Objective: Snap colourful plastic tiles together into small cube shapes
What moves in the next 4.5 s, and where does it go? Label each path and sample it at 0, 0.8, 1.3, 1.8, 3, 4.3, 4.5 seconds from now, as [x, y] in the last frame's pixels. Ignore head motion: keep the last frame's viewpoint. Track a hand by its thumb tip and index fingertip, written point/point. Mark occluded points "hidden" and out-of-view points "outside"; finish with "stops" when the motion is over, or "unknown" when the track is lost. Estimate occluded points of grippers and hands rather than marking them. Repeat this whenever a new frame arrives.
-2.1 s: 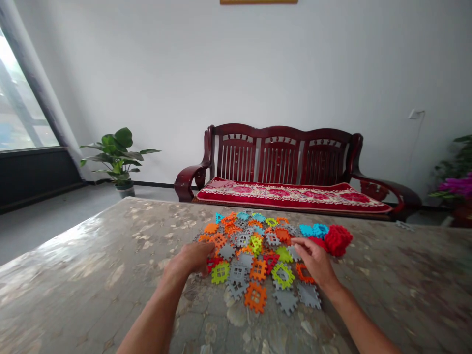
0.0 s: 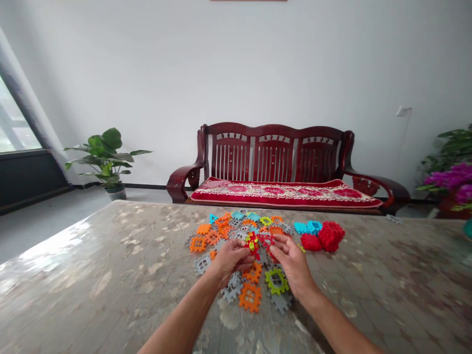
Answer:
red plastic tile: [253, 245] [258, 245] [256, 244] [271, 234] [308, 240] stops
red plastic tile: [267, 244] [268, 242] [261, 248] [277, 234] [310, 240] stops
left hand: [255, 249]/[244, 247] [260, 252]/[248, 249] [262, 250]/[250, 251] [259, 246]/[255, 245] [189, 235]/[190, 230] stops
right hand: [271, 246]/[273, 238] [270, 246]/[271, 238] [266, 254]/[258, 245] [282, 241]/[280, 230] [317, 241]/[319, 238] [312, 245]/[310, 240] [311, 244]/[311, 242]

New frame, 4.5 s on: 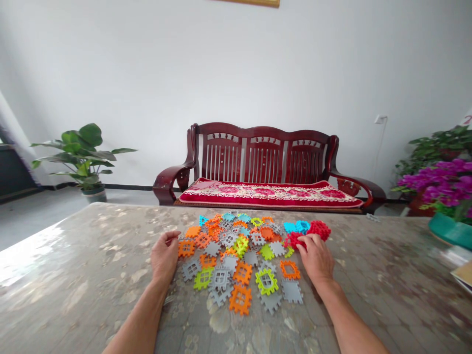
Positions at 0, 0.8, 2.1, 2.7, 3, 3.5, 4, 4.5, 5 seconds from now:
left hand: [177, 240]/[179, 235] [176, 240]/[178, 235] [175, 241]/[177, 233] [188, 240]/[192, 236] [187, 239]/[191, 235] [190, 234]/[190, 228] [227, 221]/[226, 216] [219, 225]/[220, 230] [199, 228]/[205, 222]
right hand: [300, 244]/[299, 241] [304, 244]/[308, 242] [301, 243]/[298, 240] [283, 249]/[279, 248] [284, 249]/[280, 248] [284, 248]/[280, 246] [279, 250]/[275, 237] [279, 250]/[273, 245] [281, 249]/[274, 246]

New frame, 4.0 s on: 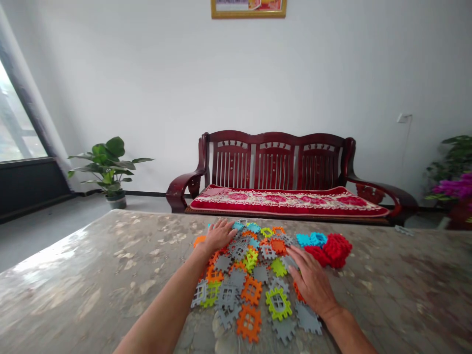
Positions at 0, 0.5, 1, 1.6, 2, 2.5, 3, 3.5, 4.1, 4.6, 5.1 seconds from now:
light blue plastic tile: [210, 227] [210, 227] [211, 231] [204, 233] [196, 235] [203, 249] stops
left hand: [235, 231]/[234, 224] [228, 234]/[228, 239] [207, 236]/[213, 230] [200, 240]/[204, 232] [200, 231]/[200, 231] [193, 237]/[198, 233] [182, 254]/[185, 246] [209, 259]/[210, 249] [238, 323]/[240, 267] [197, 261]/[197, 247] [181, 259]/[183, 253]
right hand: [291, 265]/[287, 250] [292, 265]/[285, 259] [294, 264]/[287, 261] [295, 264]/[288, 262] [295, 264]/[288, 261] [298, 264]/[291, 261] [299, 263]/[292, 259] [295, 264]/[288, 260] [300, 262]/[293, 259] [303, 265]/[295, 261] [283, 271]/[275, 264]

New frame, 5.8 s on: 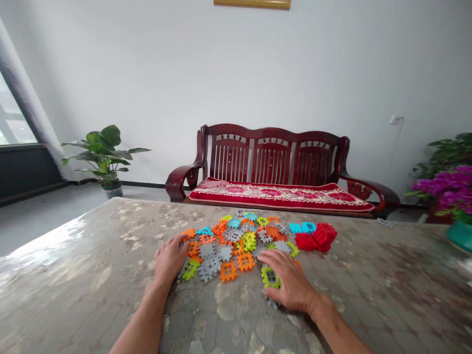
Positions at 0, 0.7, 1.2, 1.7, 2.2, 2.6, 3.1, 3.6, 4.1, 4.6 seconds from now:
grey window tile: hidden hidden hidden hidden [275, 232] [323, 248] [330, 259] [333, 260] [333, 259] [341, 258]
right hand: [266, 293]/[258, 260] [253, 253]/[248, 240] [257, 235]/[247, 224] [253, 229]/[245, 228] [279, 234]/[272, 228] [334, 245]/[325, 240] [342, 254]/[340, 248] [342, 269]/[335, 249] [332, 261]/[341, 248] [341, 260]/[344, 251]

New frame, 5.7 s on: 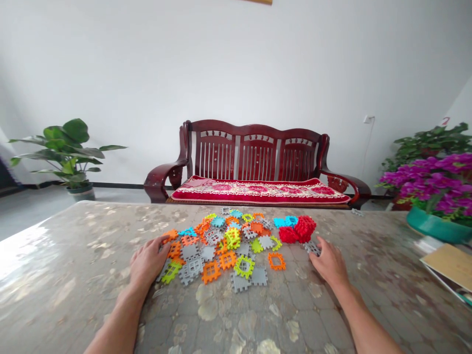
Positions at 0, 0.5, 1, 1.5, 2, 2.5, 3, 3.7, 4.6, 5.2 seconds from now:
grey window tile: [312, 248] [315, 247] [319, 241] stops
grey window tile: hidden hidden hidden hidden hidden hidden hidden [268, 235] [275, 245] [301, 257]
left hand: [168, 242]/[169, 238] [168, 241]/[168, 238] [168, 242]/[168, 238] [168, 242]/[167, 238] [168, 243]/[170, 238] [170, 244]/[174, 238] [170, 244]/[173, 238] [170, 243]/[173, 237] [171, 242]/[173, 237] [179, 242]/[180, 236]
right hand: [315, 252]/[317, 238] [319, 252]/[321, 239] [320, 244]/[325, 237] [319, 245]/[318, 244] [317, 241]/[313, 238] [239, 247]/[230, 235] [221, 244]/[215, 244] [271, 232]/[265, 234] [277, 252]/[272, 235] [304, 253]/[297, 240]

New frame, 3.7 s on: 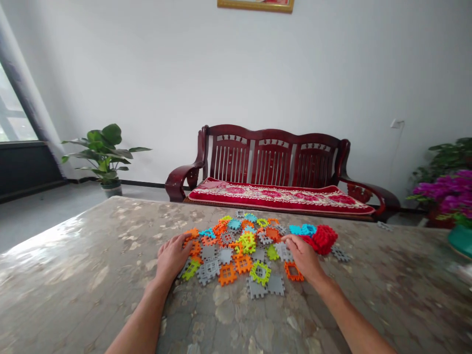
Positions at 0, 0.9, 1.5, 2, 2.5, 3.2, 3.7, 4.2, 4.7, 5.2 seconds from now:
grey window tile: [285, 242] [292, 254] [321, 268] [323, 275] [349, 259] [341, 252] [340, 252] [344, 254] stops
left hand: [189, 241]/[191, 236] [190, 241]/[191, 236] [196, 241]/[197, 235] [195, 236]/[196, 234] [197, 240]/[198, 237] [197, 240]/[198, 237] [198, 240]/[199, 237] [199, 241]/[200, 237] [205, 243]/[207, 236] [217, 247]/[211, 237]
right hand: [288, 239]/[282, 241] [294, 261]/[289, 242] [324, 264]/[316, 250] [325, 283]/[324, 264] [347, 263]/[358, 254] [339, 255]/[351, 246] [341, 256]/[352, 249] [345, 259]/[355, 252] [346, 256]/[357, 248] [343, 255]/[357, 247]

